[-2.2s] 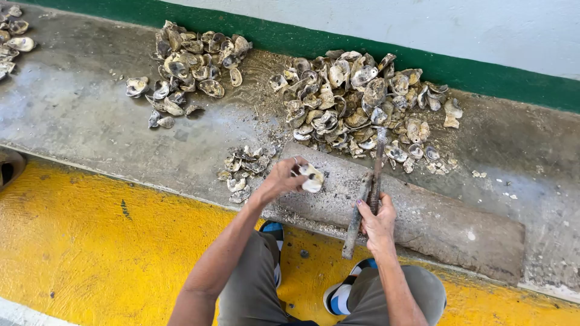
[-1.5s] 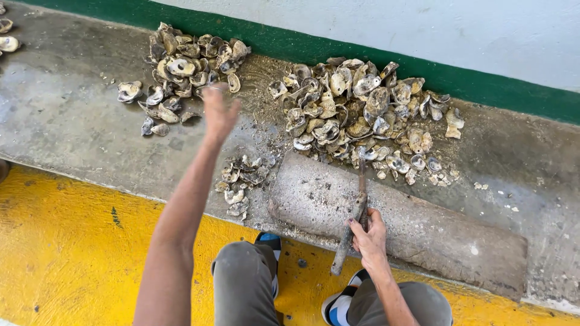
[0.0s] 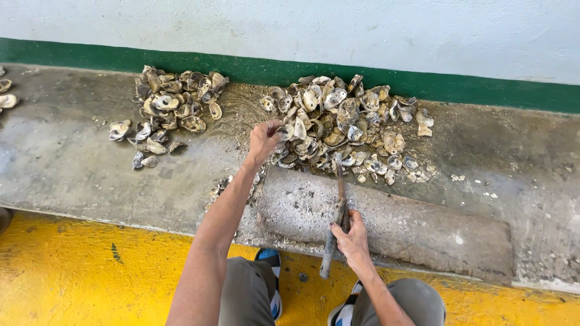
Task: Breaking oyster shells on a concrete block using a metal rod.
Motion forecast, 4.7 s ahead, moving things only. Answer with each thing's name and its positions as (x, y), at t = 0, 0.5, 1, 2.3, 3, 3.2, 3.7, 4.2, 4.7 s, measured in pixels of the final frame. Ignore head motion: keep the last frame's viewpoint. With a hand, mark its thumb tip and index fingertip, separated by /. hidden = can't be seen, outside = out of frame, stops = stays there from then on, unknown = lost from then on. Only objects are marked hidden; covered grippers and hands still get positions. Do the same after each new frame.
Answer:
hammer with brown handle: (342, 192) (360, 190) (364, 188) (365, 188) (350, 196) (346, 212) (373, 202) stops
gray metal punch rod: (332, 243) (346, 240) (350, 241) (313, 219) (315, 221) stops
white oyster shell with dark spot: (285, 132) (322, 197) (335, 206) stops
left hand: (280, 135)/(282, 125) (318, 190)/(317, 186) (335, 232)/(333, 220) (303, 235)/(305, 219) (305, 233)/(306, 216) stops
right hand: (331, 225)/(340, 215) (347, 224)/(356, 216) (349, 225)/(359, 215) (358, 220)/(360, 218) (362, 234)/(365, 218) (359, 250)/(363, 223) (384, 253)/(390, 226) stops

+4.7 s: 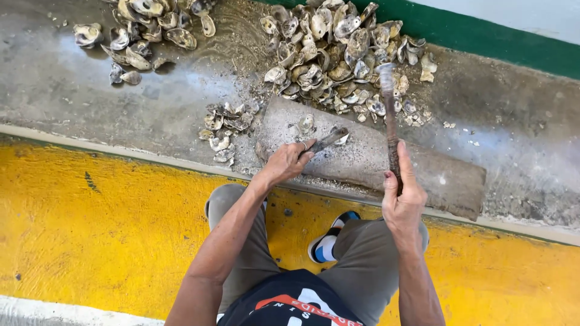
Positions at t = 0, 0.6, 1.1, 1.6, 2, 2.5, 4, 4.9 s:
hammer with brown handle: (391, 125) (364, 136) (349, 129) (350, 130) (354, 131) (366, 131) (368, 130) (347, 127)
gray metal punch rod: (321, 145) (321, 145) (333, 161) (343, 183) (344, 181) (353, 180) (351, 181) (344, 180)
white oyster shell with dark spot: (340, 136) (340, 136) (337, 137) (336, 138) (338, 140) (312, 124) hidden hidden
small gray-brown oyster shell: (305, 124) (305, 124) (305, 124) (305, 124) (305, 124) hidden (328, 149) (324, 150)
left hand: (310, 155)/(312, 142) (312, 155)/(313, 142) (329, 184)/(323, 161) (331, 142)/(328, 134) (334, 140)/(331, 133) (303, 125)/(302, 120) (317, 152)/(311, 154) (317, 149)/(312, 153)
right hand: (391, 173)/(404, 146) (366, 176)/(373, 154) (338, 163)/(350, 154) (343, 165)/(354, 156) (347, 167)/(357, 155) (353, 163)/(361, 156) (350, 165)/(365, 155) (340, 162)/(355, 148)

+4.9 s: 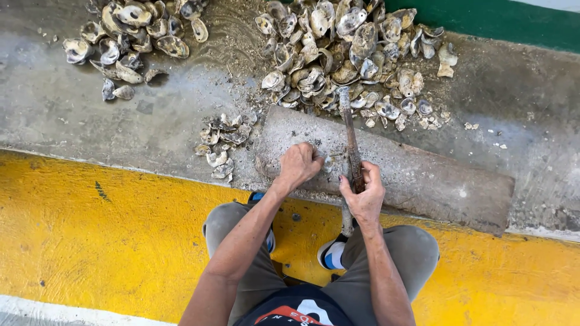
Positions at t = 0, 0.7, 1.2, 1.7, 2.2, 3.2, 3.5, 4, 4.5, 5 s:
hammer with brown handle: (351, 139) (341, 136) (353, 155) (347, 165) (365, 159) (371, 172) (350, 162) (348, 165) (348, 161) (347, 140)
gray metal punch rod: (347, 197) (332, 192) (321, 179) (315, 175) (315, 173) (317, 168) (316, 173) (315, 171) (316, 173) (336, 195)
left hand: (320, 160)/(314, 163) (335, 210)/(327, 191) (308, 196)/(311, 176) (301, 190)/(304, 172) (300, 189)/(302, 173) (300, 190)/(301, 175) (301, 187)/(302, 173) (300, 189)/(302, 174) (300, 189)/(303, 174) (334, 210)/(324, 185)
right hand: (343, 177)/(360, 162) (331, 175)/(349, 163) (357, 193)/(368, 179) (352, 202)/(362, 179) (370, 205)/(383, 180) (372, 203)/(383, 179) (359, 205)/(364, 181) (357, 204)/(361, 181) (355, 202)/(362, 176) (340, 178)/(355, 164)

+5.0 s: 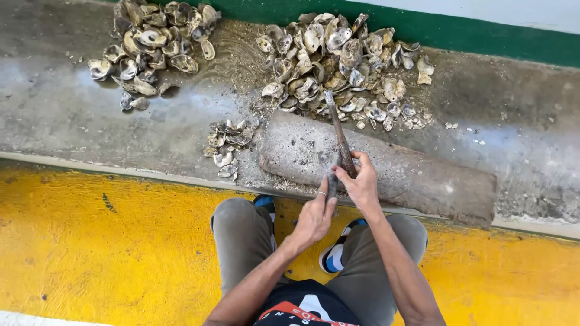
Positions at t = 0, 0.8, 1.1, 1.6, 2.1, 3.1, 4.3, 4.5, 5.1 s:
hammer with brown handle: (340, 134) (340, 132) (348, 130) (348, 130) (360, 140) (357, 135) (362, 123) (358, 126) (379, 121)
gray metal punch rod: (333, 184) (337, 187) (341, 187) (344, 186) (351, 187) (348, 186) (351, 178) (349, 178) (317, 162)
small gray-brown oyster shell: hidden (322, 156) (323, 151) (312, 145) (241, 113) (174, 70) stops
small round gray-white oyster shell: hidden hidden hidden hidden hidden (269, 86) (326, 145) stops
left hand: (331, 196)/(321, 175) (320, 160)/(317, 150) (321, 154)/(317, 149) (309, 144)/(307, 142) (236, 112)/(234, 110) (264, 89)/(266, 88) (353, 199)/(342, 174) (356, 203)/(342, 174) (306, 181)/(306, 163)
right hand: (336, 168)/(348, 155) (337, 171)/(351, 155) (342, 171)/(355, 154) (346, 168)/(359, 154) (350, 165)/(357, 158) (346, 164)/(354, 157) (347, 164)/(365, 149) (349, 162)/(362, 151) (367, 154)/(375, 148)

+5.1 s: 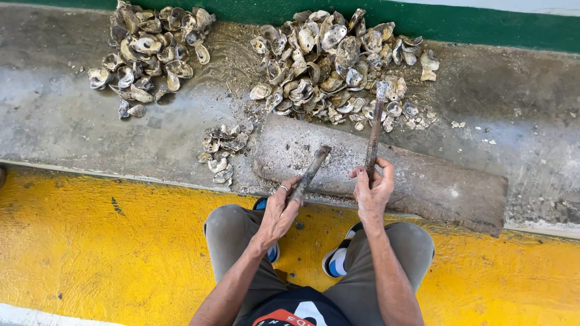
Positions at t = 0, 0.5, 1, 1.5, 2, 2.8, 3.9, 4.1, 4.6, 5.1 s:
hammer with brown handle: (374, 133) (361, 135) (333, 153) (354, 147) (352, 147) (338, 163) (324, 152) (320, 152) (350, 136) (355, 145)
gray metal punch rod: (308, 177) (307, 177) (307, 177) (307, 174) (307, 176) (308, 177) (334, 202) (334, 201) (348, 193) (350, 195)
small round gray-white oyster shell: (323, 156) (323, 156) (323, 156) (323, 156) (323, 156) (323, 156) (319, 162) (312, 159) (298, 147) (286, 148)
left hand: (297, 197)/(298, 178) (296, 198)/(297, 177) (292, 197)/(297, 172) (290, 197)/(295, 171) (293, 198)/(297, 171) (296, 202)/(299, 176) (323, 169)/(315, 159) (322, 169)/(315, 147) (300, 158)/(292, 140) (291, 151)/(283, 143)
right hand: (361, 169)/(371, 161) (352, 172)/(361, 162) (345, 191)/(351, 169) (365, 197)/(371, 175) (363, 200)/(371, 176) (348, 200)/(355, 178) (332, 191)/(343, 171) (331, 191)/(341, 171) (349, 174)/(359, 160) (346, 177)/(360, 164)

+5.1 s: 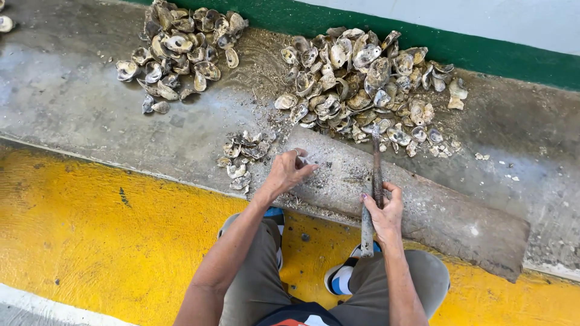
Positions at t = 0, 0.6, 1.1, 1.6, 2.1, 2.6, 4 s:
small round gray-white oyster shell: (308, 161) (293, 163) hidden hidden hidden hidden hidden
oval pale oyster shell: (285, 101) (285, 101) (285, 101) (282, 106) (276, 117) (283, 127) (327, 128)
left hand: (314, 165)/(304, 155) (291, 159)/(293, 155) (260, 91)/(259, 87) (285, 114)/(288, 101) (275, 119)/(270, 100) (276, 125)/(269, 114) (332, 127)/(324, 122)

